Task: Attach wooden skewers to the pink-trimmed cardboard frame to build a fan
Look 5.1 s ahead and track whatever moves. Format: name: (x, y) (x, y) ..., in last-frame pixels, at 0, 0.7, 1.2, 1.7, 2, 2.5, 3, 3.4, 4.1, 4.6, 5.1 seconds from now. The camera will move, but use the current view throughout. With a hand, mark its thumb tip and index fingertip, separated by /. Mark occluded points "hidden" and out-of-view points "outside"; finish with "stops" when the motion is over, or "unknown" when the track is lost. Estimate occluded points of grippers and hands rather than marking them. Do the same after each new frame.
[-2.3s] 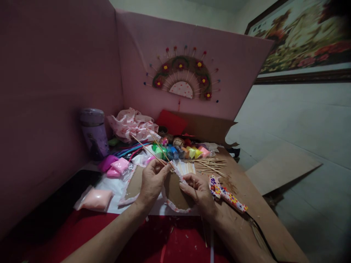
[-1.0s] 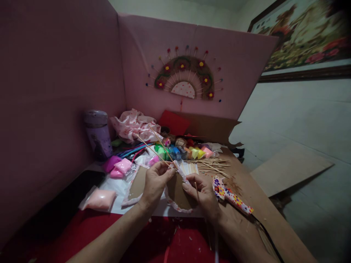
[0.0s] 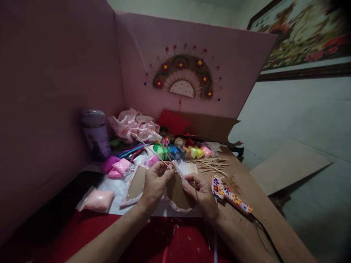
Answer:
wooden skewer: (152, 150) (152, 150) (152, 151) (152, 151) (152, 151) (153, 151) (153, 150) (153, 151) (152, 152) (145, 153) (145, 154)

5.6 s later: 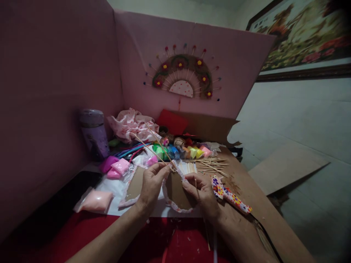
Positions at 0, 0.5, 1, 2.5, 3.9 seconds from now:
pink-trimmed cardboard semicircle frame: (175, 189) (178, 189) (168, 180) (176, 188) (182, 193)
floral hot glue gun: (227, 194) (227, 194) (227, 194) (222, 194) (205, 179)
wooden skewer: (152, 150) (161, 152) (153, 138) (159, 142) (172, 141)
left hand: (171, 167)/(173, 169) (178, 172)/(175, 168) (164, 163)/(164, 160) (173, 169)/(173, 168) (180, 178)/(183, 179)
right hand: (183, 183)/(182, 184) (185, 180)/(183, 180) (208, 163)/(202, 163) (226, 196)/(220, 188) (198, 183)/(214, 204)

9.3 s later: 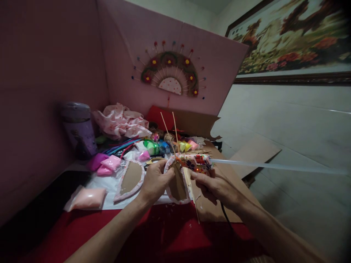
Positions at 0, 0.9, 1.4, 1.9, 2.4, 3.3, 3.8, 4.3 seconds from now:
floral hot glue gun: (197, 163) (196, 163) (198, 165) (197, 165) (199, 165) (198, 161) (202, 160) (215, 168)
right hand: (191, 171)/(201, 186) (189, 172)/(199, 186) (191, 173)/(205, 190) (190, 174)/(203, 190) (192, 174)/(206, 190) (193, 169)/(203, 183) (196, 169)/(201, 181) (214, 173)/(213, 172)

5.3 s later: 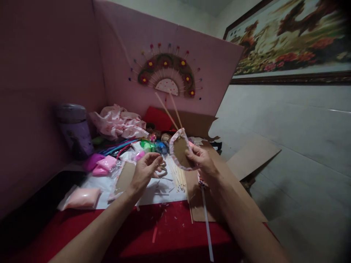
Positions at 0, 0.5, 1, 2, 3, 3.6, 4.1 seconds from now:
pink-trimmed cardboard semicircle frame: (182, 152) (191, 153) (192, 152) (176, 167) (171, 172) (169, 174) (169, 175)
wooden skewer: (167, 111) (187, 115) (191, 117) (158, 132) (151, 141) (148, 142) (149, 144)
left hand: (164, 159)/(162, 159) (172, 171)/(174, 173) unknown
right hand: (184, 153)/(184, 154) (194, 153)/(191, 151) (196, 152)/(193, 151) (179, 165)/(178, 167) (174, 170)/(175, 174) (172, 171)/(175, 177) (171, 173)/(175, 177)

